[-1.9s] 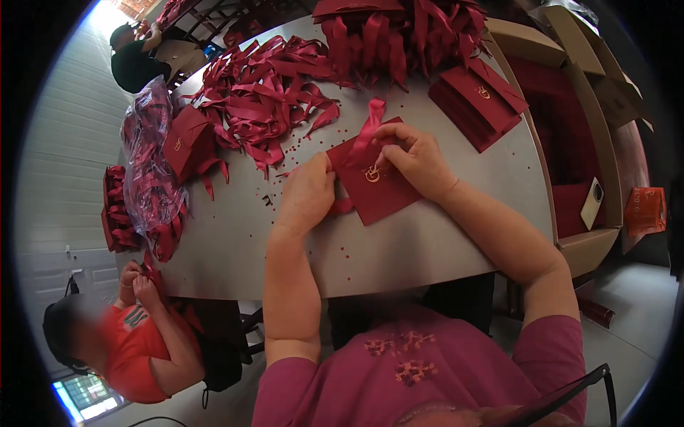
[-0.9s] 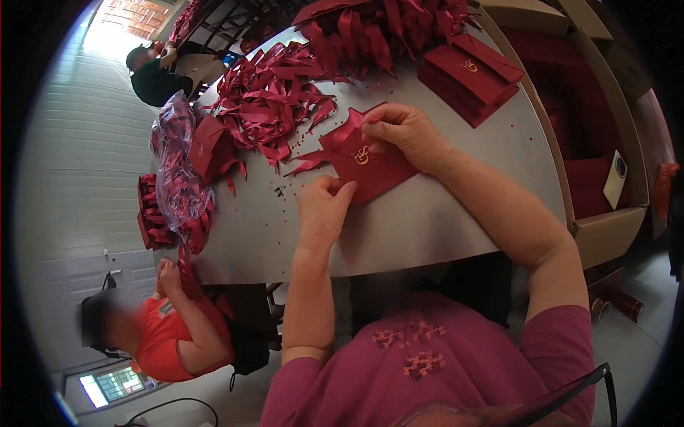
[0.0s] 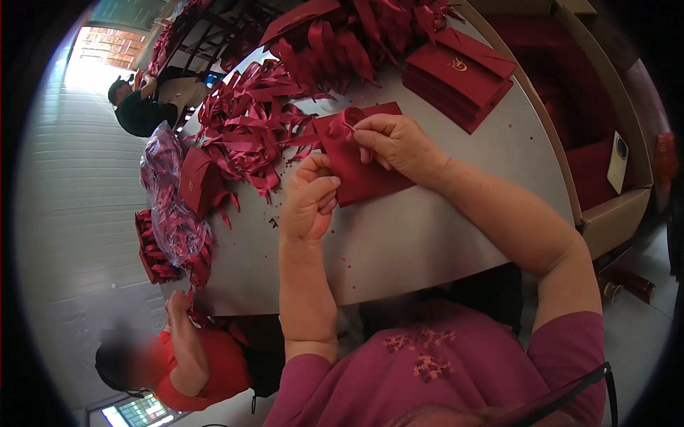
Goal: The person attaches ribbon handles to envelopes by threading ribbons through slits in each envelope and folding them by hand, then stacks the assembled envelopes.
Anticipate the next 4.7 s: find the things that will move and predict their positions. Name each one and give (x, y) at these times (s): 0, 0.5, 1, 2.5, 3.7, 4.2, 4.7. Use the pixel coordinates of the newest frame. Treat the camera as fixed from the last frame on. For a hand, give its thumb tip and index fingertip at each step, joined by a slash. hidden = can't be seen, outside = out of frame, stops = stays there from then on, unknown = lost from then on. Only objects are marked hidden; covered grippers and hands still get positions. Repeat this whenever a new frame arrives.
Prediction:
red envelope with gold logo: (363, 153) (364, 155) (363, 153) (372, 146) (386, 150) (390, 153) (383, 159)
red satin ribbon: (342, 125) (342, 133) (342, 134) (344, 137) (365, 132) (385, 134) (383, 133)
left hand: (336, 180)/(330, 161) (333, 170)/(331, 171) (345, 182)/(342, 171) (349, 178)/(345, 171) (360, 189)/(365, 183) (362, 191)/(369, 183) (355, 193)/(355, 193)
right hand: (357, 137)/(352, 140) (359, 180)/(360, 176) (368, 176)/(370, 170) (364, 182)/(367, 179) (386, 102)/(387, 99) (389, 112)/(394, 109) (384, 116)/(386, 104)

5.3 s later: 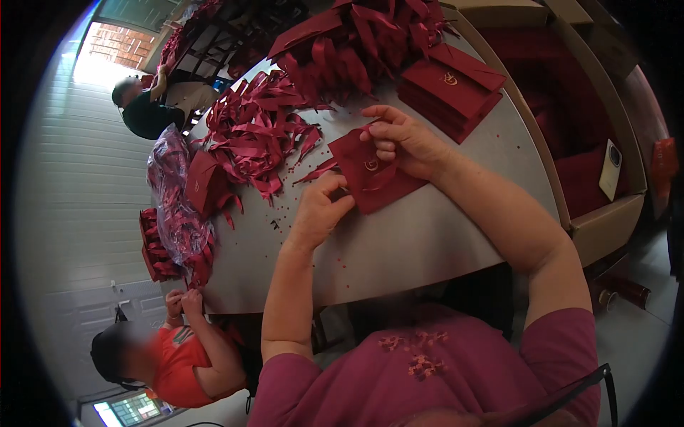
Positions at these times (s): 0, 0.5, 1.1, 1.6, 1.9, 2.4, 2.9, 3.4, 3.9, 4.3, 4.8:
red envelope with gold logo: (375, 168) (377, 165) (375, 166) (375, 165) (374, 164) (375, 165) (376, 166) (373, 170) (370, 175) (326, 133) outside
red satin ribbon: (377, 144) (379, 142) (378, 144) (360, 157) (358, 156) (356, 160) (348, 166) (346, 179) (326, 214) (313, 222) (242, 33)
left hand: (352, 198)/(354, 190) (346, 193)/(350, 190) (348, 195)/(349, 190) (320, 182)/(320, 178) (323, 179)/(321, 173) (327, 187)/(326, 190) (316, 189)/(309, 194) (273, 198)/(273, 206) (341, 152)/(334, 134) (287, 149)/(288, 145) (312, 153)/(320, 159)
right hand: (372, 128)/(365, 112) (376, 126)/(369, 115) (378, 125)/(368, 113) (364, 152)/(350, 135) (374, 153)/(356, 142) (373, 139)/(355, 136) (366, 129)/(355, 138) (369, 125)/(364, 138) (368, 129)/(361, 143) (344, 188)/(320, 159) outside

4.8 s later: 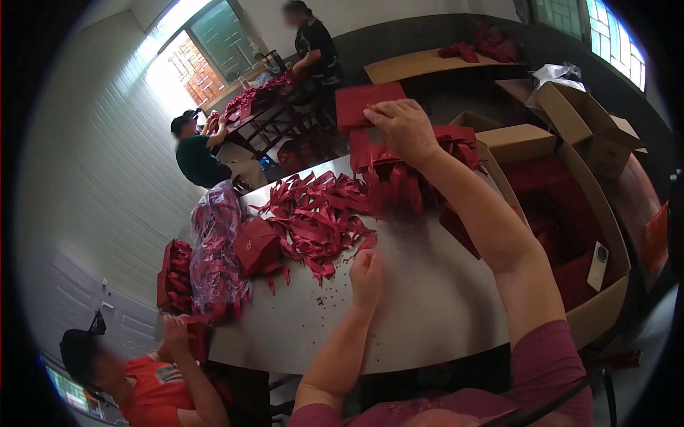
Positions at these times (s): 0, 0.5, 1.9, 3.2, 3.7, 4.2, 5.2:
red envelope with gold logo: (370, 105) (438, 139) hidden hidden hidden hidden hidden
red envelope with gold logo: (457, 226) (457, 226) (419, 301) hidden hidden hidden hidden
pile of loose red ribbons: (315, 217) (315, 217) (318, 220) (335, 250) (321, 261) (343, 252) (304, 257)
left hand: (376, 250)/(380, 256) (385, 254)/(386, 259) (410, 265)/(396, 250) (412, 269)/(406, 252) (340, 265)/(340, 260) (412, 263)/(408, 252) (415, 277)/(412, 267)
right hand: (378, 124)/(366, 112) (433, 233)/(438, 203) (304, 223)/(304, 200) (292, 203)/(291, 197) (242, 245)/(228, 232) (295, 203)/(293, 203) (267, 275)/(259, 235)

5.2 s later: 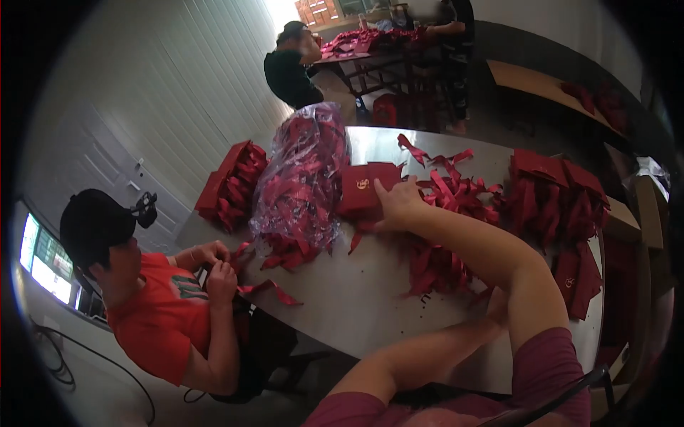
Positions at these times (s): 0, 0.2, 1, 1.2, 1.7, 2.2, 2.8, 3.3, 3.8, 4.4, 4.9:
red envelope with gold logo: hidden hidden hidden (522, 326) (525, 327) (522, 326) (526, 317) (524, 318) (533, 338) (514, 337) (529, 337)
red satin ribbon: hidden hidden hidden hidden hidden (455, 185) (544, 283) (537, 314) (534, 293) (544, 310) hidden
left hand: (534, 306)/(528, 293) (531, 312)/(528, 295) (524, 311)/(528, 296) (527, 293)/(523, 277) (525, 288)/(523, 285) (531, 290)/(533, 288) (520, 281)/(521, 282) (508, 287)/(509, 283) (531, 308)/(532, 312) (511, 311)/(509, 314) (525, 301)/(526, 302)
right hand: (377, 232)/(381, 181) (377, 227)/(372, 179) (395, 183)/(372, 169) (423, 202)/(410, 193) (447, 222)/(447, 219) (461, 173)/(459, 167) (559, 264)/(560, 260) (535, 306)/(536, 298) (551, 299)/(550, 294) (551, 312)/(552, 306) (532, 317)/(534, 306)

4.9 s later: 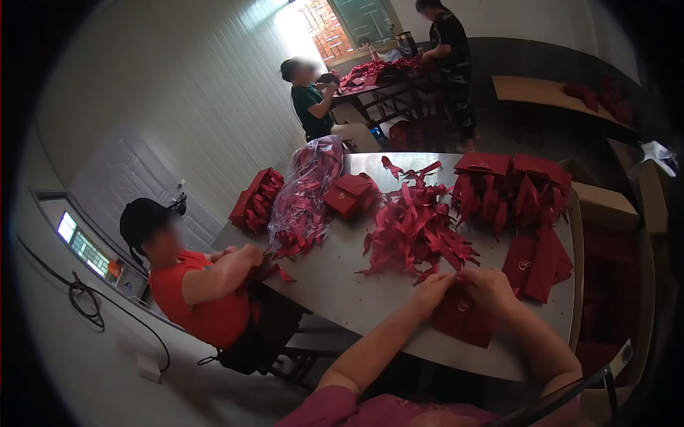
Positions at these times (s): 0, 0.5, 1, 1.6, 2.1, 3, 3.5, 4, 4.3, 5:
red envelope with gold logo: (466, 310) (467, 299) (469, 294) (470, 297) (470, 299) (469, 294) (465, 295) (464, 297) (467, 297) (476, 299)
left hand: (458, 275)/(463, 278) (453, 273)/(450, 270) (451, 269)/(451, 261) (449, 273)/(450, 271) (452, 273)/(462, 271) (451, 274)/(452, 267) (449, 271)/(450, 268) (448, 271)/(451, 270) (450, 276)/(451, 273) (450, 275)/(457, 270)
right hand: (465, 289)/(466, 279) (480, 280)/(476, 274) (479, 268)/(478, 266) (470, 271)/(469, 268) (468, 275)/(468, 274) (468, 274)/(468, 274) (462, 277)/(463, 277) stops

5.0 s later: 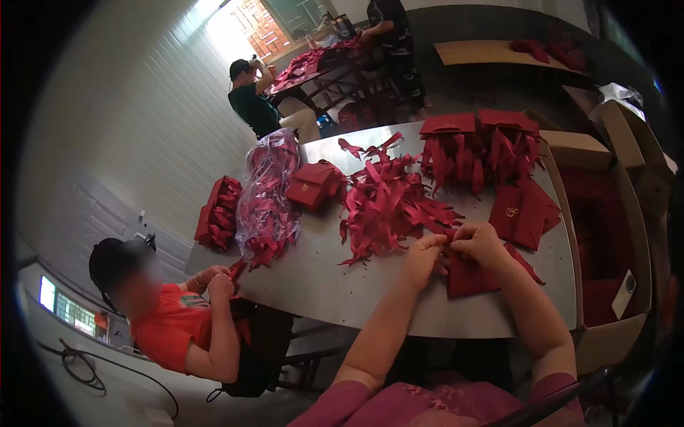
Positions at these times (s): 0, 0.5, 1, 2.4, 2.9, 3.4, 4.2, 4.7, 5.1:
red envelope with gold logo: (473, 264) (475, 275) (448, 287) (444, 273) (445, 272) (454, 265) stops
red satin ribbon: (518, 259) (522, 259) (519, 275) (447, 254) (442, 247) (437, 252) stops
left hand: (441, 245)/(446, 237) (444, 264)/(444, 265) (414, 278)/(414, 278) (407, 260)/(406, 259) (393, 265)/(388, 262) (423, 277)/(421, 275) (427, 276)/(424, 270) (433, 283)/(428, 274) (427, 271)/(423, 267)
right hand: (452, 244)/(454, 243) (453, 263)/(456, 260) (445, 275)/(447, 271) (458, 247)/(452, 240) (447, 252)/(447, 250) (446, 277)/(444, 272) (447, 274)/(446, 274) stops

